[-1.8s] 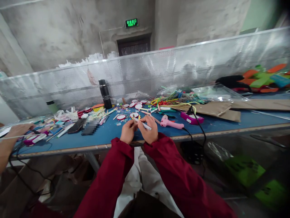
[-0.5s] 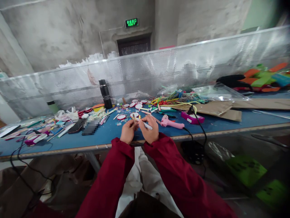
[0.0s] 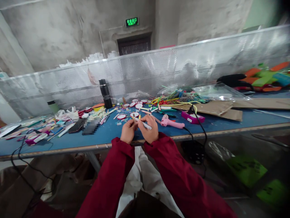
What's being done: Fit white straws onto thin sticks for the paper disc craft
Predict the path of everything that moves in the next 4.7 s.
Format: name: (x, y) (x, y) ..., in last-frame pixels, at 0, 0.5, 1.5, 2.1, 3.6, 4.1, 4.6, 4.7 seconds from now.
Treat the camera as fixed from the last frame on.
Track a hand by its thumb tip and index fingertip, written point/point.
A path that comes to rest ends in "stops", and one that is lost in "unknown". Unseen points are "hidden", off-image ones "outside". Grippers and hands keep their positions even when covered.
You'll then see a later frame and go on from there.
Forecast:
white pen-like tube: (145, 124) (144, 124) (146, 124) (145, 109) stops
left hand: (140, 122)/(137, 126) (140, 122)/(137, 127) (140, 121)/(139, 124) (137, 113)/(136, 115) (138, 120)/(134, 122) stops
right hand: (140, 120)/(141, 123) (140, 120)/(141, 124) (141, 119)/(142, 123) (140, 106)/(140, 106) (137, 110)/(140, 112) stops

